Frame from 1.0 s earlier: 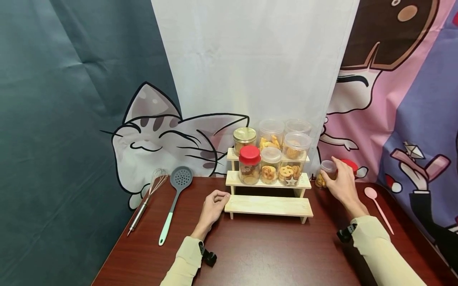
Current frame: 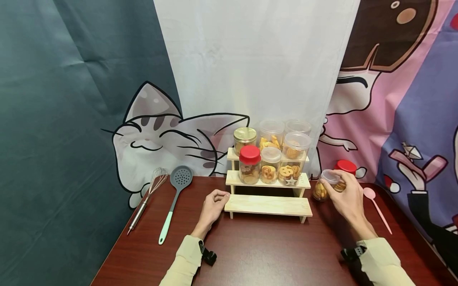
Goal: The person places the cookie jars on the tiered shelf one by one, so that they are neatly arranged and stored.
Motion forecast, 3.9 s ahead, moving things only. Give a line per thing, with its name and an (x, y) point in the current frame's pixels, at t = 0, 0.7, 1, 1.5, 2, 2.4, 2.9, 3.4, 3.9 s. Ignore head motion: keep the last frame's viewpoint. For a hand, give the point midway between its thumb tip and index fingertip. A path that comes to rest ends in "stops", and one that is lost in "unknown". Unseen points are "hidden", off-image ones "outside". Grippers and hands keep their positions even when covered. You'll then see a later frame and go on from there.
small clear-lidded cookie jar: (325, 185) (302, 192) (287, 192) (269, 193) stops
right hand: (327, 177) (305, 181) (289, 182) (270, 185) (270, 184) (282, 186) (321, 178) (353, 167) (350, 167)

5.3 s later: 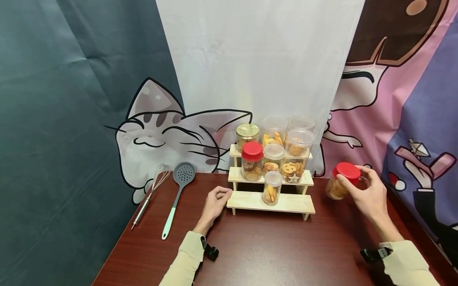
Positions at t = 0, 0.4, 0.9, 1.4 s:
red-lidded cookie jar: (342, 180) (329, 189) (304, 192) (294, 191)
right hand: (349, 173) (335, 181) (310, 184) (298, 185)

